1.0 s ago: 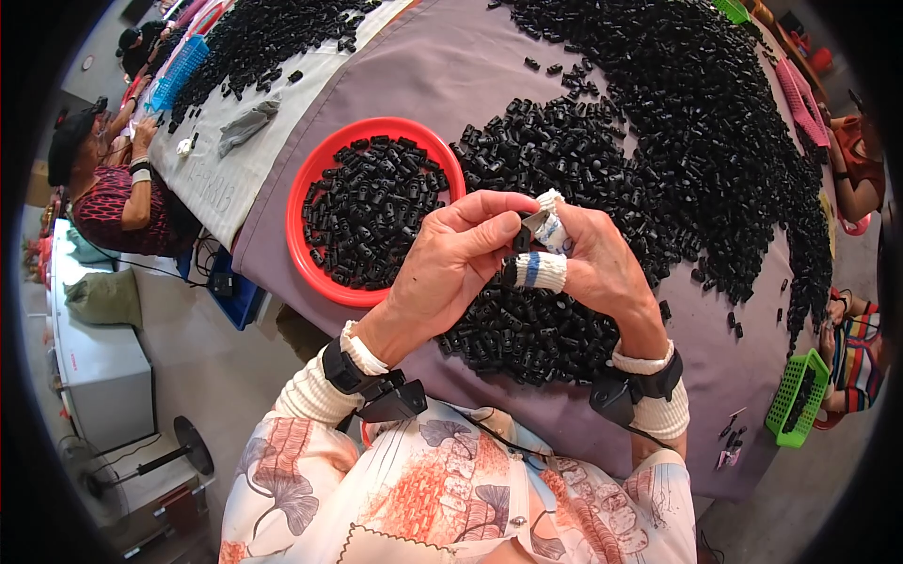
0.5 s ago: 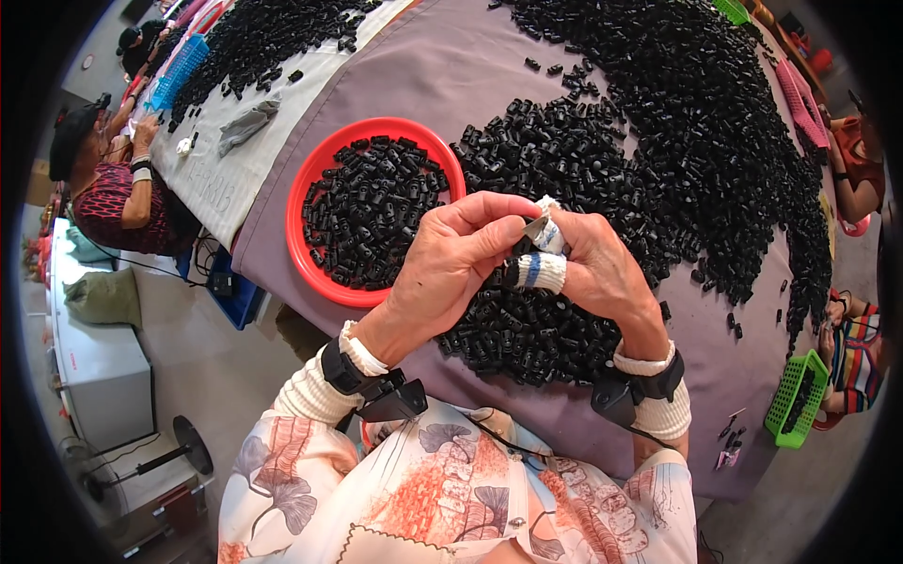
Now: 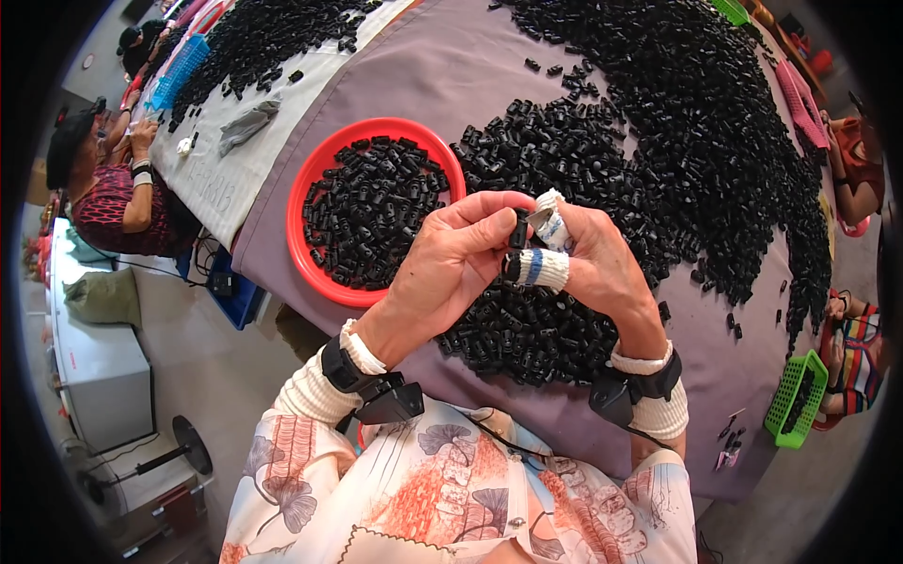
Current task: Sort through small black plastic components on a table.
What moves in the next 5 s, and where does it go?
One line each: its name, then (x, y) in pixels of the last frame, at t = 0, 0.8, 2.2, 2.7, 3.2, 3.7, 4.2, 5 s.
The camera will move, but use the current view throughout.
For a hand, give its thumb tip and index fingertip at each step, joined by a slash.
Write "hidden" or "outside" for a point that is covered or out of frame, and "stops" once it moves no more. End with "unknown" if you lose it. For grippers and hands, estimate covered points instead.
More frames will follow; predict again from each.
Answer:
small black plastic component: (518, 228) (516, 241) (504, 232) (385, 187) hidden hidden hidden hidden
small black plastic component: hidden hidden hidden hidden (495, 276) (520, 234) (517, 191) (520, 195)
small metal trimming blade: (538, 220) (531, 226) (530, 222) (571, 208) (585, 217) (583, 210) (551, 155) (541, 181)
left hand: (503, 208)/(528, 202) (507, 217)/(527, 206) (483, 219)/(510, 201) (380, 194)/(383, 174) (500, 285)/(491, 266) (503, 233)/(516, 222) (485, 189)/(511, 169) (496, 177)/(525, 164)
right hand: (514, 264)/(535, 246) (512, 269)/(529, 246) (506, 270)/(531, 243) (545, 244)/(552, 221) (572, 251)/(568, 228) (564, 245)/(568, 226) (526, 194)/(531, 172) (513, 236)/(544, 209)

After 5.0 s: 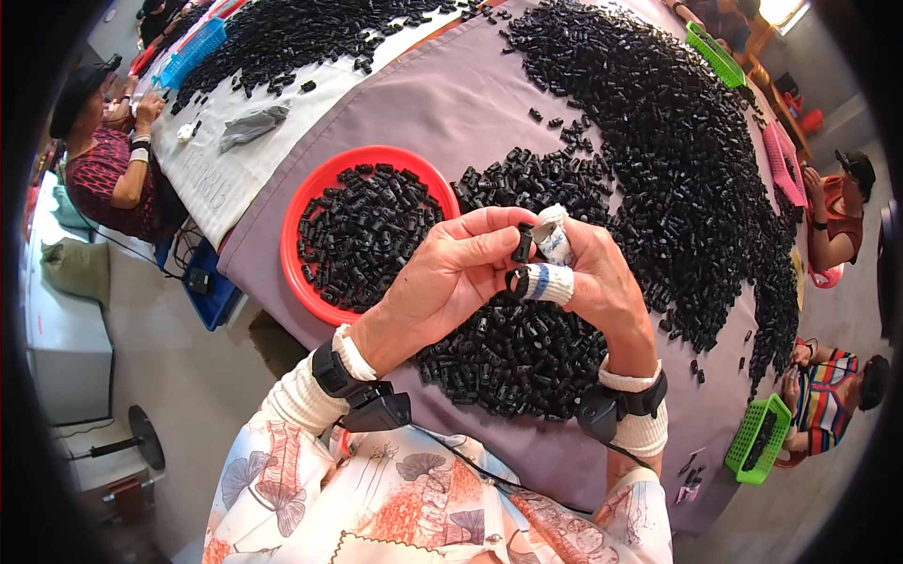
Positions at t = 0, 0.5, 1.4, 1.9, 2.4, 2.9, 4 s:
small black plastic component: (522, 244) (522, 251) (526, 253) (527, 261) (523, 258) (521, 273) (519, 284)
small metal trimming blade: (540, 233) (536, 240) (543, 242) (536, 250) (552, 241) (556, 253) (532, 265)
left hand: (504, 225)/(529, 216) (506, 234)/(528, 221) (510, 238)/(530, 227) (512, 243)/(533, 232) (507, 244)/(528, 229) (511, 255)/(532, 243) (511, 259)/(529, 250)
right hand: (512, 280)/(538, 257) (508, 286)/(533, 263) (516, 284)/(538, 270) (509, 293)/(536, 272) (518, 282)/(542, 265) (523, 294)/(544, 266) (505, 308)/(533, 282)

